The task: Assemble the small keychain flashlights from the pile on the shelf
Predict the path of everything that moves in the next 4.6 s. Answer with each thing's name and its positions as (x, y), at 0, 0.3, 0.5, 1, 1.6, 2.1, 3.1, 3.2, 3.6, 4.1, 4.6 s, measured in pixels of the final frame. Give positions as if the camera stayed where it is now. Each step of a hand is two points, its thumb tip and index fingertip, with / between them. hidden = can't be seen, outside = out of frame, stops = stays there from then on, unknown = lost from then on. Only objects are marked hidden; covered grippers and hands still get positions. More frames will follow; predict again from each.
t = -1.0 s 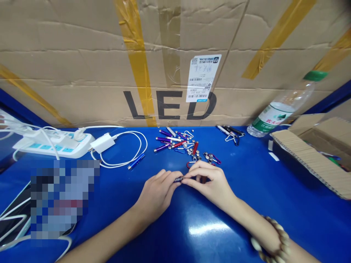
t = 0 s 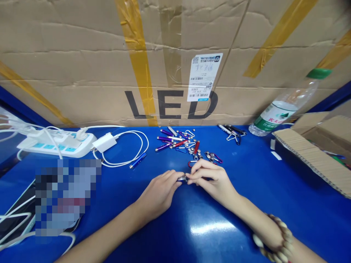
right hand: (191, 178)/(188, 183) (190, 180)/(189, 188) (187, 183)/(189, 189) (184, 182)/(193, 186) (184, 179)/(190, 184) (181, 186)/(182, 183) (187, 166)/(184, 166) (188, 160)/(183, 159) (193, 136)/(186, 131) (194, 136)/(189, 134) (186, 151)/(180, 136)

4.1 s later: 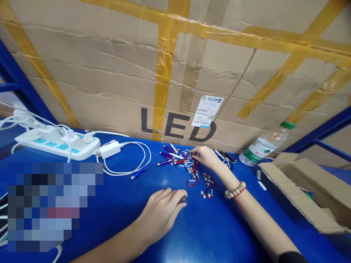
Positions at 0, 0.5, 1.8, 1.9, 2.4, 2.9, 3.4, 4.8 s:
blue flashlight tube with silver tip: (163, 163) (163, 163) (163, 163) (163, 163) (163, 163) (167, 172) stops
right hand: (194, 156)/(189, 153) (186, 169)/(182, 154) (184, 169)/(180, 165) (184, 168)/(182, 164) (174, 171)/(168, 159) (176, 171)/(175, 165) (183, 162)/(179, 158) (212, 181)/(204, 177)

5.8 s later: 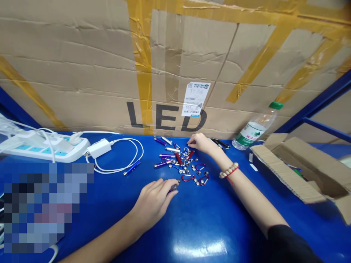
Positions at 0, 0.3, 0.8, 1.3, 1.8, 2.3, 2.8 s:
small silver button battery: (188, 144) (181, 153) (193, 158) (173, 159) (158, 166) (176, 177) (183, 185)
right hand: (189, 145)/(187, 146) (183, 153)/(183, 153) (198, 159)/(193, 157) (180, 163)/(175, 159) (164, 166)/(159, 162) (179, 176)/(176, 173) (186, 184)/(184, 183)

